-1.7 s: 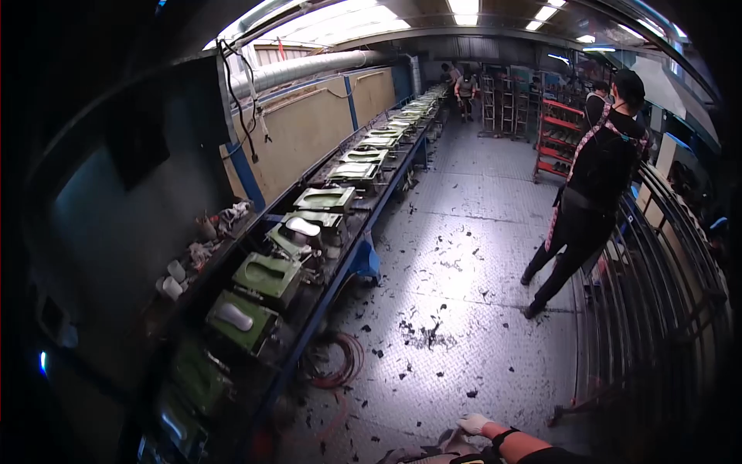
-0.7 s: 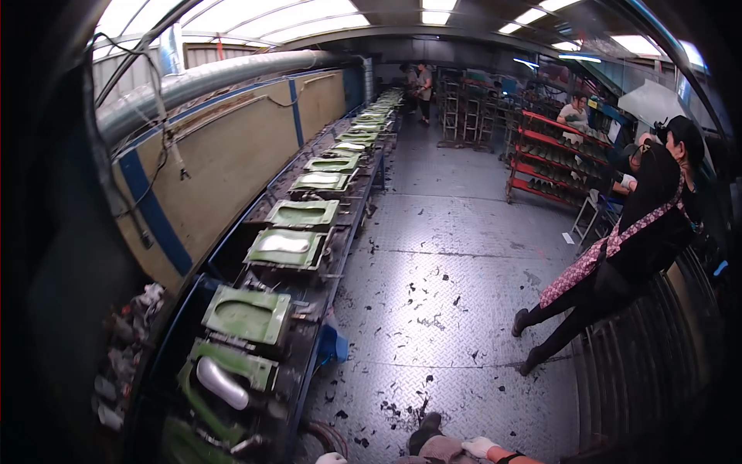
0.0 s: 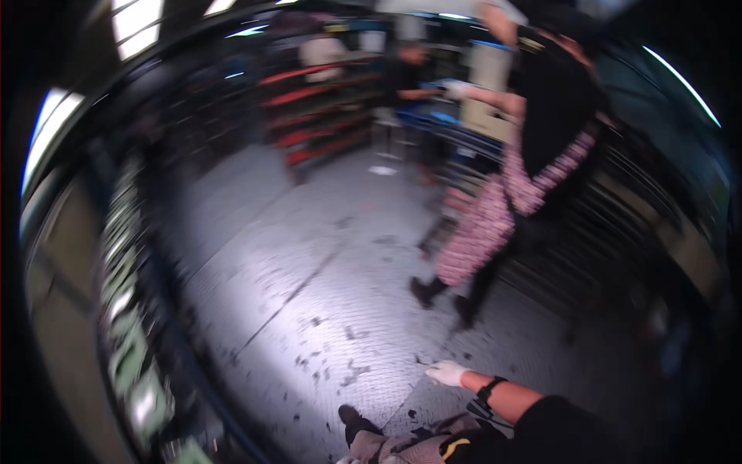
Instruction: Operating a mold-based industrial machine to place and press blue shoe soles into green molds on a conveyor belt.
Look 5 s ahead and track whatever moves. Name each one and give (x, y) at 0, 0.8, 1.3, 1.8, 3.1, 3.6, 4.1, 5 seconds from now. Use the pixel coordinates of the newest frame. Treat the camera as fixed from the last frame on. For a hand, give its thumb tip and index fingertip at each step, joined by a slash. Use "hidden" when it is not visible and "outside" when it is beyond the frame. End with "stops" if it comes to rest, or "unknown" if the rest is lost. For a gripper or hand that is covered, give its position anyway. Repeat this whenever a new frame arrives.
left hand: (358, 457)/(357, 456) (380, 354)/(379, 355) (265, 281)/(269, 285) (244, 335)/(245, 340) (167, 217)/(169, 222) (170, 217)/(172, 218) (162, 187)/(162, 191) (181, 173)/(183, 176)
right hand: (427, 372)/(427, 371) (384, 451)/(387, 449) (430, 323)/(433, 324) (323, 267)/(334, 270) (214, 193)/(218, 197) (205, 177)/(209, 179) (190, 172)/(194, 174) (165, 175)/(166, 177)

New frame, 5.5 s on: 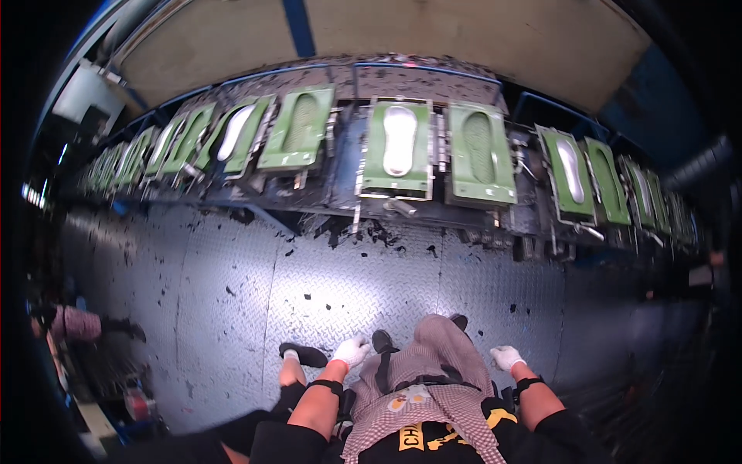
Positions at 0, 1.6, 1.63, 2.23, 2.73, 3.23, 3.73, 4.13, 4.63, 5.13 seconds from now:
left hand: (369, 347)/(365, 345) (566, 243)/(565, 239) (566, 243)/(565, 239) (625, 256)/(627, 248) (651, 256)/(659, 244) (646, 252)/(644, 250) (660, 260)/(661, 250) (675, 257)/(675, 248) (692, 264)/(693, 257) (693, 254)/(692, 245)
right hand: (491, 350)/(492, 354) (561, 341)/(555, 344) (565, 341)/(559, 344) (589, 325)/(583, 329) (607, 329)/(601, 333) (612, 327)/(606, 332) (633, 314)/(629, 319) (657, 293)/(656, 296) (687, 257)/(687, 258) (690, 227)/(691, 226)

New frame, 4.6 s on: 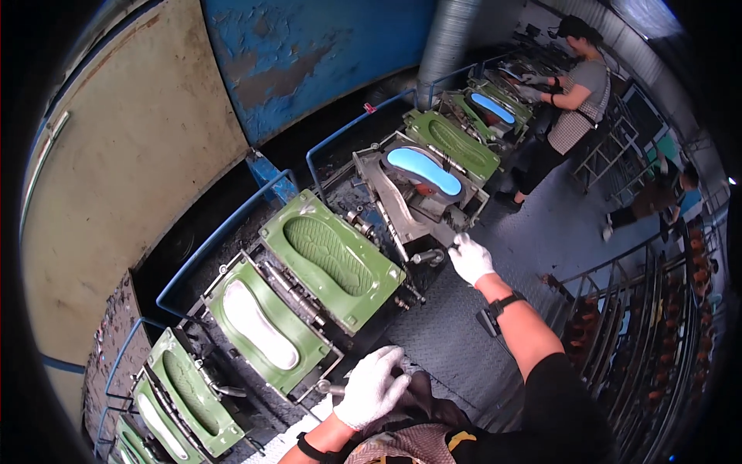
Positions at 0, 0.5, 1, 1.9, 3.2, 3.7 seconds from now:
left hand: (406, 381)/(399, 352) (441, 267)/(424, 248) (407, 169)/(394, 171) (391, 157)/(385, 165) (455, 209)/(444, 191) (452, 203)/(445, 198)
right hand: (453, 251)/(459, 242) (422, 164)/(426, 153) (428, 170)/(427, 166) (397, 181)/(397, 181) (437, 184)/(424, 174) (451, 193)/(449, 192)

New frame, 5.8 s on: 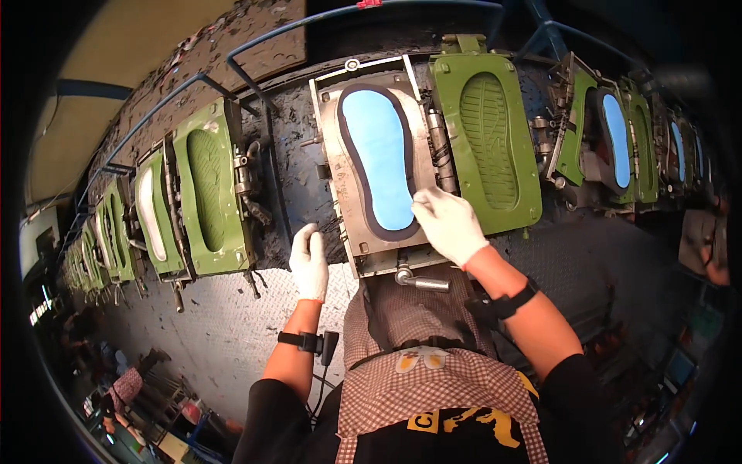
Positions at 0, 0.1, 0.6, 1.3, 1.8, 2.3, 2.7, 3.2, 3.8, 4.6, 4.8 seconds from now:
blue insole with black rim: (616, 140) (616, 140) (616, 140) (603, 125) (608, 140) (609, 143) (605, 137) (600, 145) (602, 144) (598, 146) (604, 146)
green hinged mold frame with latch: (574, 125) (574, 125) (574, 125) (574, 125) (598, 143) (606, 148) (606, 148) (606, 148) (586, 152) (612, 151) (612, 151)
left hand: (323, 236)/(322, 230) (351, 225)/(347, 208) (402, 122)/(386, 102) (566, 200)/(570, 169) (596, 206)/(568, 186) (601, 188)/(584, 153) (606, 184)/(603, 177) (611, 203)/(615, 191) (612, 195)/(627, 183) (561, 189)/(555, 180) (612, 199)/(615, 184)
right hand: (421, 210)/(424, 210) (414, 202)/(420, 200) (501, 288)/(508, 286) (583, 114)/(584, 108) (596, 115)/(593, 112) (610, 164)/(607, 144) (614, 175)/(611, 175) (591, 115)/(591, 109) (613, 232)/(615, 233) (615, 180)/(613, 181) (618, 188)/(614, 187)

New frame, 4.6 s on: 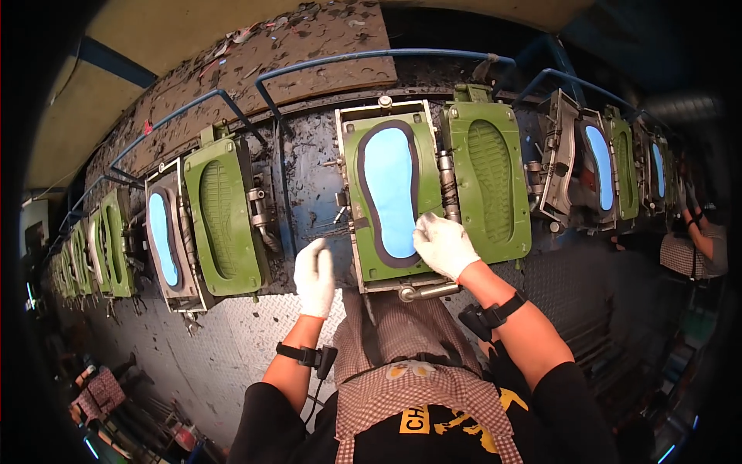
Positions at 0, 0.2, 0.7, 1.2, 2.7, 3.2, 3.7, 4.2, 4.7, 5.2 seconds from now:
blue insole with black rim: (599, 167) (599, 167) (599, 167) (599, 165) (583, 164) (576, 166) stops
silver hinged mold frame with latch: (560, 159) (560, 159) (560, 159) (561, 156) (547, 167) (547, 167) (563, 172) (574, 172) (599, 174) (599, 174)
left hand: (325, 251)/(321, 241) (404, 260)/(402, 240) (397, 254)/(396, 236) (558, 250)/(562, 227) (585, 207)/(589, 199) (583, 222)/(587, 205) (591, 225)/(599, 200) (533, 138)/(529, 140) (537, 187)/(529, 176) (582, 215)/(591, 200)
right hand: (419, 233)/(427, 232) (422, 244)/(426, 241) (477, 278)/(479, 273) (577, 162)/(583, 158) (594, 212)/(595, 203) (573, 138)/(569, 140) (596, 240)/(586, 239) (594, 245)/(593, 245) (620, 249)/(621, 237) (651, 219)/(651, 213)

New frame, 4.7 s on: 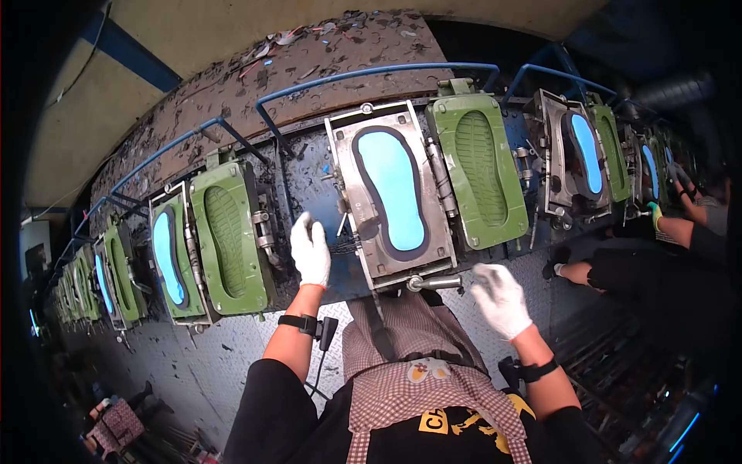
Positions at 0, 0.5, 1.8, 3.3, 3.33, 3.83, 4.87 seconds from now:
silver hinged mold frame with latch: (554, 157) (554, 157) (571, 163) (562, 168) (562, 168) (576, 164) (576, 164)
left hand: (318, 226)/(310, 216) (394, 250)/(396, 230) (579, 202)/(566, 171) (591, 208)/(598, 181) (586, 191)/(587, 166) (522, 200)/(515, 203) (571, 127)/(567, 118)
right hand: (474, 290)/(479, 272) (568, 230)/(569, 221) (579, 177)/(578, 156) (591, 236)/(592, 239) (591, 237)/(592, 239) (600, 204)/(597, 201) (597, 164)/(593, 169)

